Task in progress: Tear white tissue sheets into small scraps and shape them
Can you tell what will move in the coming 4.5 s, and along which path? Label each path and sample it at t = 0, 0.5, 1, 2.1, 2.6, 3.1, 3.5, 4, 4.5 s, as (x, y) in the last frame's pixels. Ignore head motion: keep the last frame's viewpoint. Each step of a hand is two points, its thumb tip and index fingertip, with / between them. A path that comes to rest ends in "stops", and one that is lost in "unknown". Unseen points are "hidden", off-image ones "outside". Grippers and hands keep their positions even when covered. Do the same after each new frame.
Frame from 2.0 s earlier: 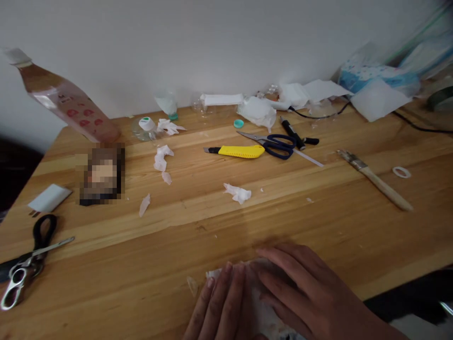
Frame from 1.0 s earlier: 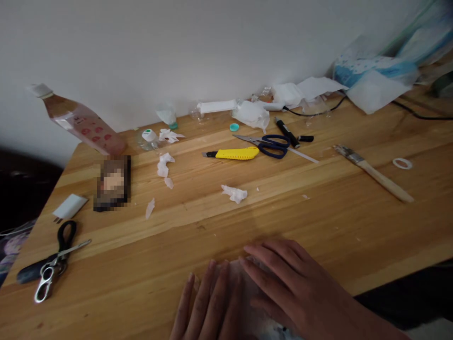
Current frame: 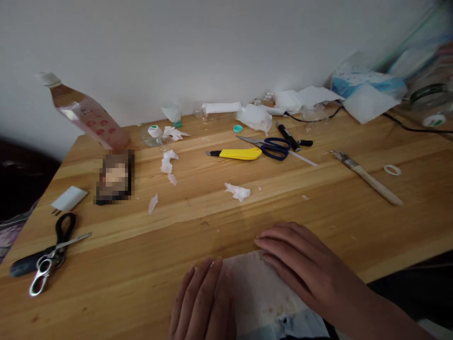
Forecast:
left hand: (215, 297)/(231, 277) (233, 267)/(243, 247) (231, 261)/(241, 240) (235, 265)/(241, 233) (233, 265)/(241, 234) (237, 266)/(245, 233) (238, 265)/(248, 235) (239, 266)/(248, 234) (241, 267)/(251, 237)
right hand: (272, 255)/(256, 245) (262, 255)/(245, 251) (258, 254)/(242, 243) (261, 262)/(244, 245) (262, 264)/(247, 241) (263, 264)/(248, 242) (264, 263)/(247, 242) (263, 264)/(246, 244) (261, 263)/(244, 245)

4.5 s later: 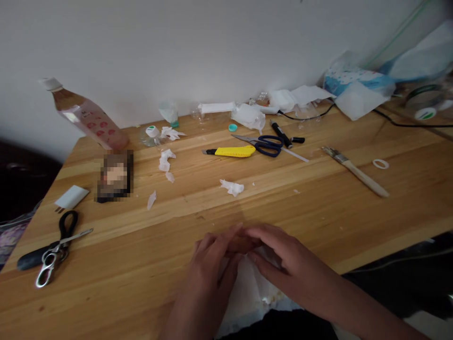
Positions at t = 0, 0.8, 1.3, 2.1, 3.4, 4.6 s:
right hand: (252, 252)/(237, 236) (250, 252)/(238, 248) (256, 248)/(246, 246) (248, 260)/(245, 265) (249, 254)/(242, 257) (257, 267)/(237, 263)

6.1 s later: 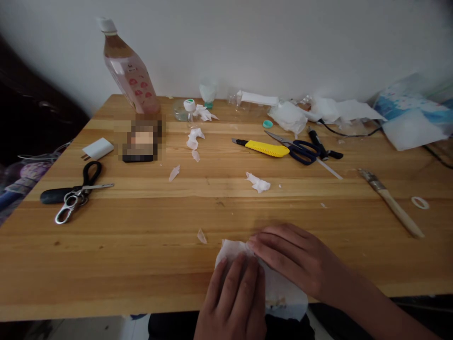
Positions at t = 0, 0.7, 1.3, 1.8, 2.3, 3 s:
left hand: (246, 296)/(263, 271) (246, 295)/(263, 272) (246, 296)/(262, 274) (242, 291)/(255, 266) (241, 284)/(252, 258) (241, 284)/(252, 259)
right hand: (274, 259)/(250, 246) (273, 263)/(250, 250) (274, 262)/(252, 253) (272, 255)/(253, 249) (270, 253)/(255, 250) (268, 253)/(255, 250)

